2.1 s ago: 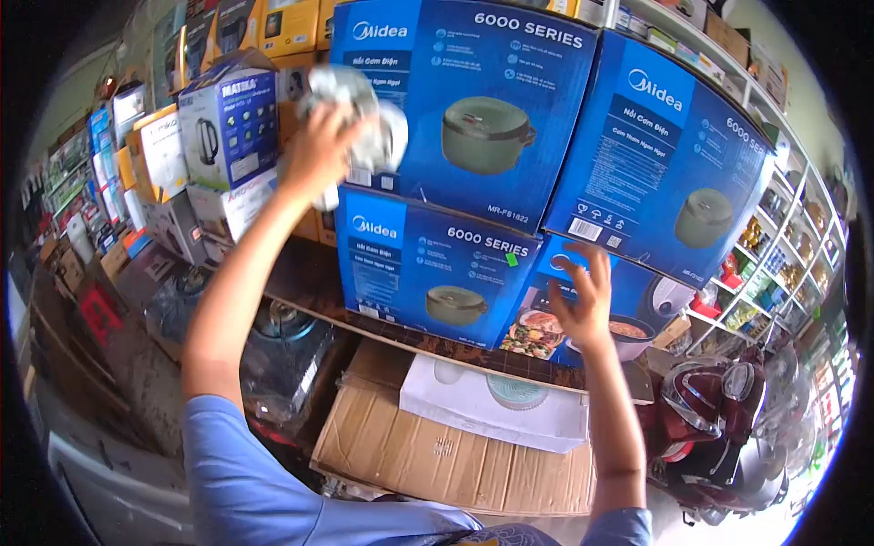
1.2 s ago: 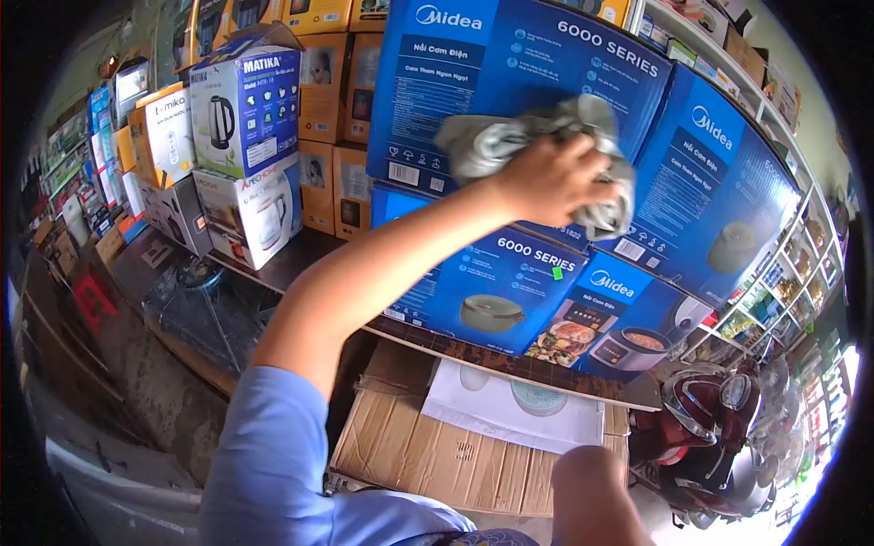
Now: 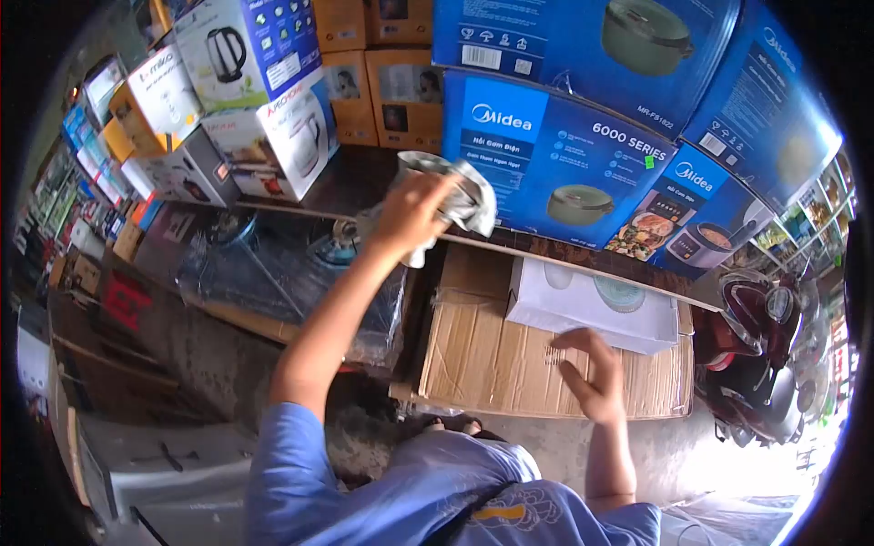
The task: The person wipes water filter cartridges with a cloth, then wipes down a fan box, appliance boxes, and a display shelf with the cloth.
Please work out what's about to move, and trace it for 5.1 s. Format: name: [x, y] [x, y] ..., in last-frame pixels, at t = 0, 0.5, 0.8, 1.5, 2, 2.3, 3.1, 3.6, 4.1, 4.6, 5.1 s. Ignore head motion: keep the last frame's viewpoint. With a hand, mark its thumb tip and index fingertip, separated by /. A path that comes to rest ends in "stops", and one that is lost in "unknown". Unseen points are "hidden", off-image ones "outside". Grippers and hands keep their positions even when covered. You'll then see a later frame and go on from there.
grey-green cloth: [440, 199] [399, 192] [395, 184] [345, 176] [359, 253] [296, 359] [294, 370] [292, 298] [394, 320] [445, 353] [463, 370]
left hand: [447, 209]/[463, 178] [419, 199]/[403, 171] [410, 192]/[401, 162] [355, 178]/[350, 164] [358, 251]/[350, 232] [293, 354]/[270, 343] [255, 427]/[250, 416] [297, 399]/[290, 380] [321, 396]/[318, 379] [114, 400]/[102, 307] unknown
right hand: [561, 364]/[560, 348] [473, 305]/[470, 282] [426, 257]/[420, 225] [419, 239]/[418, 218] [413, 241]/[414, 219] [385, 258]/[391, 236] [294, 378]/[291, 350] [303, 306]/[305, 281] [409, 333]/[415, 299] [453, 373]/[463, 349] [476, 391]/[486, 365]

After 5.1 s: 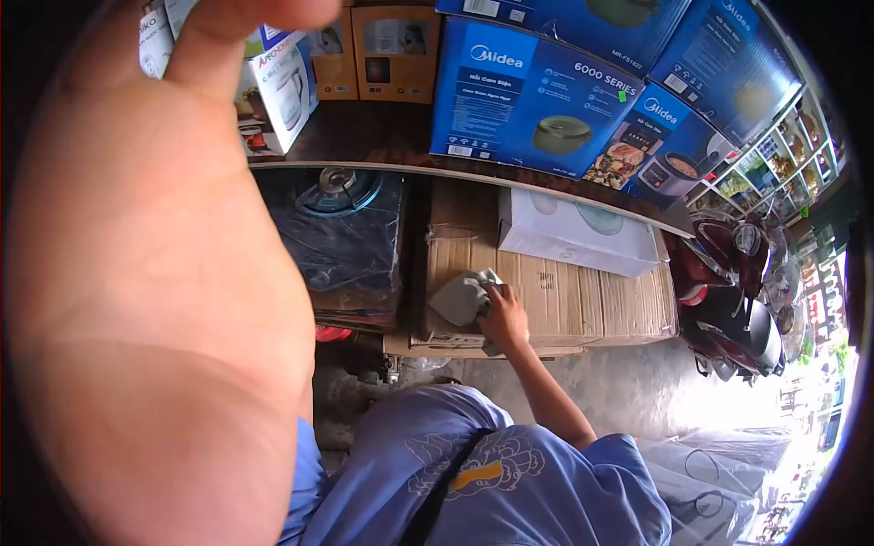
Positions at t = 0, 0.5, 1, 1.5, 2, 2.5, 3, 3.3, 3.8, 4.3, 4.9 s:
grey-green cloth: [468, 298] [573, 303] [557, 293] [585, 298] [652, 304] [647, 290] [653, 296] [653, 296] [692, 289] [718, 228] [677, 192]
right hand: [485, 317]/[490, 289] [583, 319]/[592, 299] [569, 309]/[575, 289] [578, 315]/[590, 297] [651, 309]/[656, 298] [641, 307]/[643, 290] [653, 314]/[655, 297] [655, 313]/[655, 297] [697, 294]/[692, 280] [721, 230]/[719, 223] [679, 189]/[677, 184]

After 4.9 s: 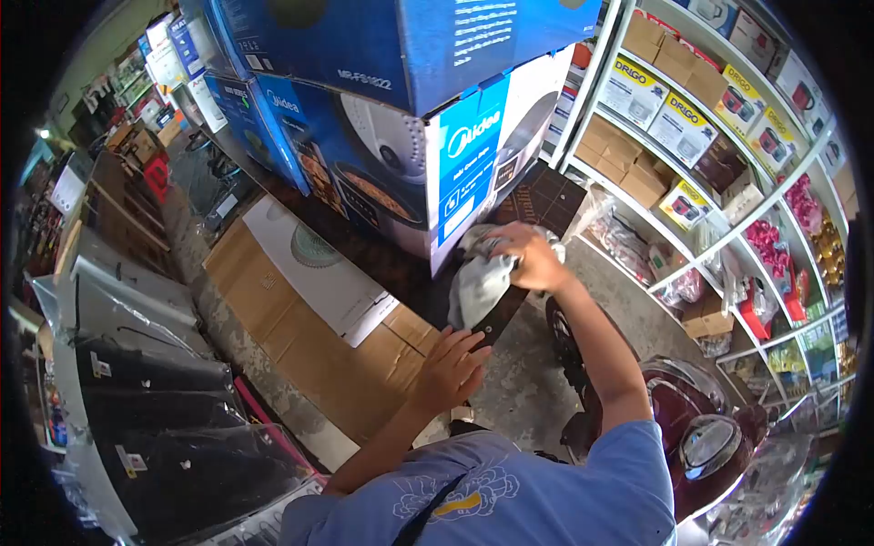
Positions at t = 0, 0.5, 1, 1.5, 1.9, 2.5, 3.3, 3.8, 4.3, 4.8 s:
grey-green cloth: [492, 269] [479, 285] [585, 188] [527, 215] [482, 289] [515, 218] [489, 263] [572, 182] [451, 289] [482, 290]
left hand: [478, 364]/[485, 345] [484, 358]/[486, 341] [486, 355]/[489, 338] [489, 357]/[491, 340] [669, 490]/[660, 484] outside [589, 349]/[590, 332] [524, 320]/[511, 282] [509, 331]/[499, 281] [493, 311]/[508, 262]
right hand: [511, 269]/[495, 255] [491, 304]/[480, 279] [591, 196]/[599, 178] [540, 225]/[541, 202] [510, 292]/[490, 268] [531, 224]/[524, 197] [511, 264]/[494, 239] [577, 187]/[585, 167] [468, 317]/[467, 278] [520, 305]/[552, 275]

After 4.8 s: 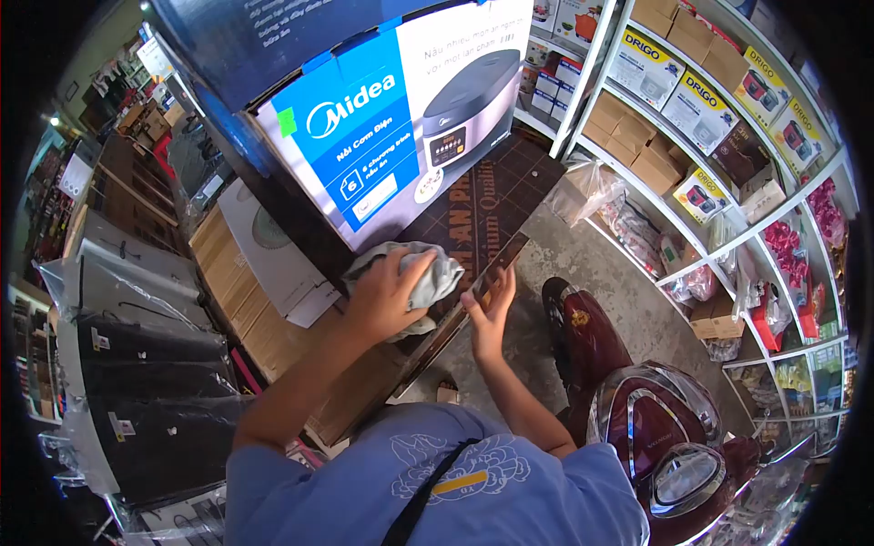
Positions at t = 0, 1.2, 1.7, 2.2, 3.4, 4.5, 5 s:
grey-green cloth: [407, 281] [488, 202] [388, 305] [490, 196] [376, 295] [188, 447] [152, 408]
left hand: [423, 305]/[434, 250] [500, 220]/[506, 170] [408, 333]/[404, 278] [510, 210]/[511, 161] [398, 323]/[389, 270] [194, 451]/[170, 427] [155, 409]/[137, 388]
right hand: [463, 298]/[509, 265] [570, 538]/outside outside [499, 412]/[502, 397] [428, 340]/[423, 319] [279, 501]/[280, 496] [242, 473]/[240, 466]

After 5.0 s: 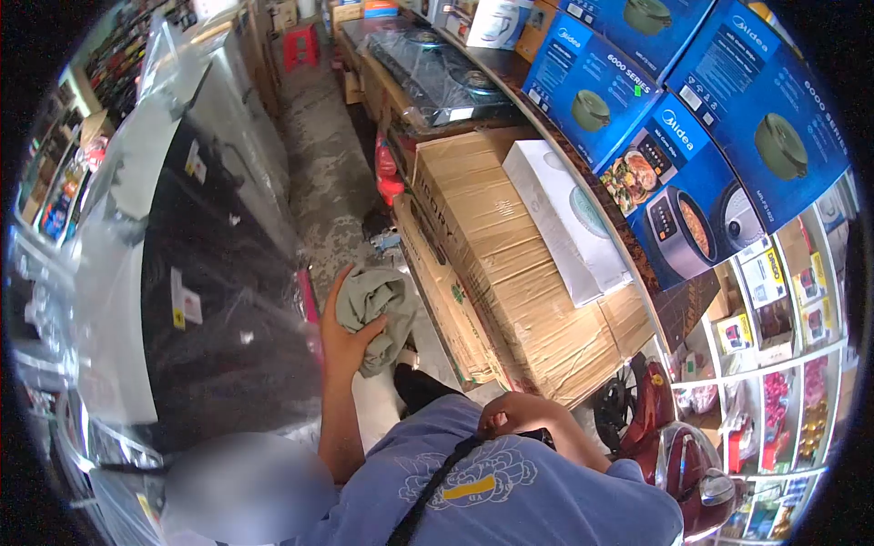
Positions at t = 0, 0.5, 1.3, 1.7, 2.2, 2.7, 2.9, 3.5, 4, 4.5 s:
grey-green cloth: [374, 314] [475, 163] [621, 216] [632, 230] [628, 226] [596, 151] [662, 122] [625, 190] [706, 196] [736, 220]
left hand: [386, 318]/[346, 269] [475, 173]/[463, 141] [622, 234]/[641, 219] [637, 245]/[653, 234] [627, 245]/[650, 228] [597, 162]/[616, 139] [654, 141]/[678, 120] [627, 205]/[640, 212] [705, 214]/[722, 217] [729, 238]/[755, 240]
right hand: [492, 434]/[478, 426] [609, 269]/[613, 266] [671, 306]/[683, 309] [672, 305]/[683, 309] [672, 305]/[684, 309] [674, 298]/[686, 294] [668, 268]/[694, 272] [700, 282]/[695, 269] stops

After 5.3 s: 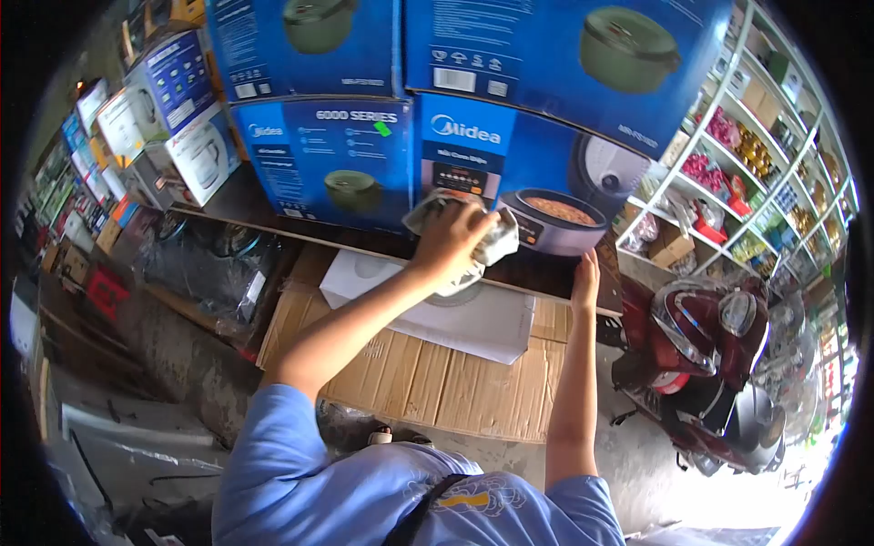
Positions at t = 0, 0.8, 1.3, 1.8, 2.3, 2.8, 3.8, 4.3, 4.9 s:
grey-green cloth: [464, 235] [359, 197] [305, 207] [254, 138] [269, 200] [351, 118] [263, 178] [275, 212] [210, 323]
left hand: [476, 245]/[496, 214] [365, 203]/[381, 187] [309, 207]/[322, 196] [275, 147]/[248, 117] [262, 211]/[286, 196] [267, 205]/[267, 187] [271, 207]/[268, 191] [209, 240]/[202, 223] [196, 338]/[197, 307]
right hand: [584, 253]/[584, 239] [562, 255]/[600, 237] [389, 268]/[389, 241] [290, 282]/[289, 258] [243, 235]/[262, 200] [359, 143]/[352, 111] [270, 197]/[256, 185] [279, 221]/[269, 216] [218, 336]/[221, 309]

